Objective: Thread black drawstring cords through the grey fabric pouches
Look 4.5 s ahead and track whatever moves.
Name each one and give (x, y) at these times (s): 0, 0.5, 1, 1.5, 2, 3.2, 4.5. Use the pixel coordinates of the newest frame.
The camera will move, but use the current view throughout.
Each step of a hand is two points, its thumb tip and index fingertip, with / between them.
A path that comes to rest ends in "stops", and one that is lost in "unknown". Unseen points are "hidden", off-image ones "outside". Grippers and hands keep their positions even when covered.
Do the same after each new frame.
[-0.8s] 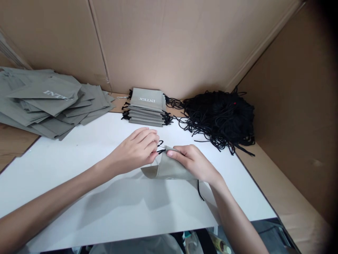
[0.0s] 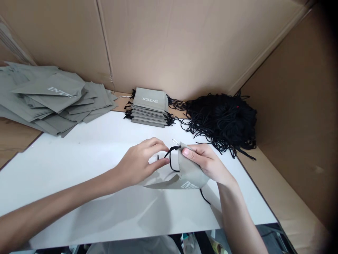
grey INTEX fabric pouch: (186, 173) (186, 166) (182, 165) (179, 166) (179, 165) (176, 165) (168, 166)
black drawstring cord: (172, 154) (168, 147) (170, 147) (169, 148) (169, 147) (166, 147) (164, 152)
thin wire threading needle: (194, 151) (196, 148) (193, 148) (189, 150) (189, 150) (188, 152) (189, 156)
left hand: (169, 159)/(168, 157) (144, 162)/(137, 178) (161, 142)/(163, 150) (168, 153)/(169, 165) (160, 143)/(170, 160) (168, 149)/(161, 146) (166, 144)/(166, 148)
right hand: (182, 149)/(191, 163) (184, 145)/(195, 158) (181, 148)/(195, 159) (179, 149)/(193, 160) (178, 150)/(191, 161) (175, 151)/(189, 162) (169, 157)/(181, 165)

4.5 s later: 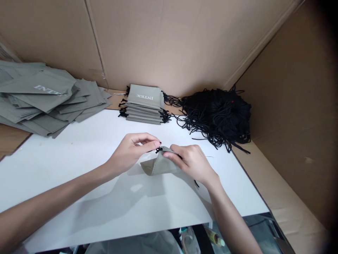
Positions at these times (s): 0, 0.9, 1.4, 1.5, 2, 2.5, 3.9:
grey INTEX fabric pouch: (164, 163) (162, 166) (164, 161) (163, 162) (156, 153) (154, 153) (149, 158)
black drawstring cord: (159, 150) (155, 152) (149, 144) (144, 146) (156, 140) (154, 138) (151, 151)
thin wire threading needle: (185, 152) (182, 154) (181, 150) (181, 151) (189, 145) (197, 142) (207, 169)
left hand: (161, 141)/(161, 145) (155, 150)/(155, 152) (146, 142)/(145, 137) (153, 148)/(156, 135) (140, 127)/(138, 131) (138, 127)/(138, 129) (113, 138)/(113, 144)
right hand: (164, 155)/(177, 162) (163, 153)/(180, 161) (164, 149)/(181, 158) (160, 151)/(176, 159) (197, 149)/(190, 150) (202, 149)/(200, 155) (217, 170)/(233, 185)

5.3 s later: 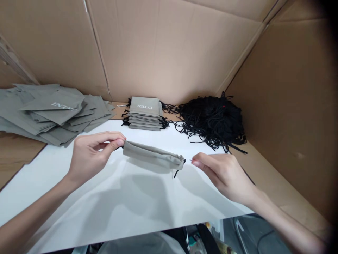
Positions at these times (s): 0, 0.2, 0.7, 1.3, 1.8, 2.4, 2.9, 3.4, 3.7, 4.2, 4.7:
grey INTEX fabric pouch: (153, 157) (153, 162) (159, 172) (152, 165) (152, 168) (166, 167) (160, 154) (152, 145) (146, 141) (137, 145) (133, 150)
black drawstring cord: (154, 152) (155, 154) (160, 160) (153, 158) (126, 147) (140, 143) (161, 142) (154, 139) (148, 136) (138, 138) (134, 143)
thin wire threading needle: (190, 160) (190, 163) (196, 166) (201, 174) (194, 167) (206, 164) (194, 154) (187, 150) (189, 149) (194, 156) (195, 164)
left hand: (123, 142)/(124, 145) (123, 146)/(122, 149) (130, 150)/(135, 155) (135, 150)/(135, 152) (131, 137)/(131, 139) (129, 131)/(130, 134) (139, 134)/(136, 139) (125, 127)/(123, 128) (118, 128)/(116, 129) (111, 130)/(109, 130) (113, 135)/(109, 136)
right hand: (193, 161)/(201, 171) (196, 167)/(205, 179) (197, 164)/(200, 178) (187, 176)/(177, 175) (190, 166)/(189, 170) (201, 160)/(200, 165) (194, 152)/(190, 151) (190, 151)/(194, 163) (198, 152)/(199, 162) (200, 157)/(207, 167) (203, 165)/(211, 175)

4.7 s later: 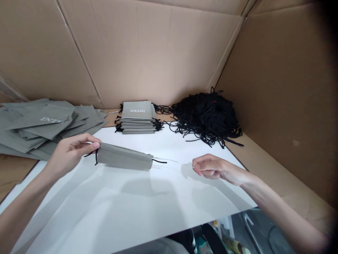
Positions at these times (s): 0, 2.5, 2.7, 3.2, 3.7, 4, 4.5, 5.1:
grey INTEX fabric pouch: (125, 157) (132, 157) (133, 155) (136, 156) (132, 164) (134, 166) (127, 158) (131, 154)
black drawstring cord: (126, 150) (134, 150) (135, 147) (137, 147) (158, 151) (157, 156) (153, 159) (160, 161)
thin wire threading needle: (187, 165) (166, 153) (166, 151) (169, 151) (173, 176) (172, 175) (178, 173) (209, 165)
left hand: (102, 144)/(99, 146) (115, 146)/(110, 151) (115, 144)/(111, 149) (111, 146)/(108, 152) (156, 161)/(158, 158) (154, 159)/(157, 163) (143, 156)/(148, 162) (144, 156)/(150, 160)
right hand: (195, 166)/(204, 175) (161, 151)/(161, 157) (158, 148)/(163, 155) (162, 147)/(169, 153) (155, 154)/(166, 160) (155, 158)/(162, 166) (161, 164)/(166, 176) (177, 170)/(193, 170)

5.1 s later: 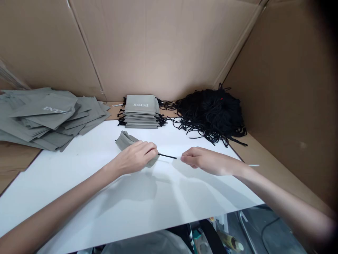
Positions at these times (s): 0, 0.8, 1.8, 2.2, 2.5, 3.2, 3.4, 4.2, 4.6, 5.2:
grey INTEX fabric pouch: (135, 147) (126, 142) (119, 146) (132, 151) (142, 153) (145, 149) (145, 149) (147, 154) (153, 154) (175, 155)
black drawstring cord: (165, 155) (164, 165) (147, 160) (159, 152) (158, 146) (157, 142) (158, 143) (159, 153) (163, 149) (154, 145)
thin wire threading needle: (218, 162) (221, 185) (271, 172) (189, 143) stops
left hand: (148, 150)/(154, 155) (141, 157)/(143, 164) (124, 140)/(136, 146) (148, 145)/(152, 150) (149, 146)/(154, 148) (149, 146)/(138, 121) (151, 143)/(138, 123) (153, 148)/(143, 135) (157, 148)/(149, 129) (129, 125)/(137, 132)
right hand: (182, 165)/(198, 166) (190, 175)/(209, 190) (213, 155)/(223, 166) (175, 141)/(173, 142) (159, 149)/(157, 143) (155, 145)/(155, 141) (155, 146)/(156, 142) (160, 150)/(158, 154) (163, 148)/(164, 149) (193, 129)/(195, 134)

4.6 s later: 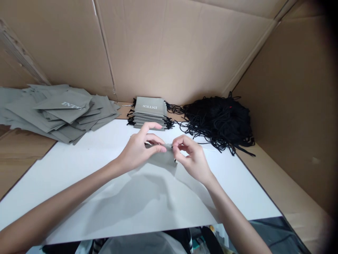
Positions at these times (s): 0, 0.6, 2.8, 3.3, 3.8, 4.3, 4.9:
grey INTEX fabric pouch: (163, 155) (183, 157) (150, 139) (152, 145) (157, 162) (158, 175) (147, 175)
black drawstring cord: (173, 150) (162, 146) (185, 135) (161, 144) (158, 151) (160, 152) (152, 149)
left hand: (167, 149)/(161, 130) (147, 124)/(151, 131) (131, 136)/(125, 135) (135, 143)/(137, 145) (121, 148)/(127, 154) (135, 151)/(126, 160) (130, 147)/(121, 154)
right hand: (173, 150)/(174, 151) (203, 134)/(204, 139) (214, 133)/(212, 136) (174, 157)/(166, 152) (186, 158)/(192, 168) (185, 155)/(197, 168) (184, 149)/(176, 150)

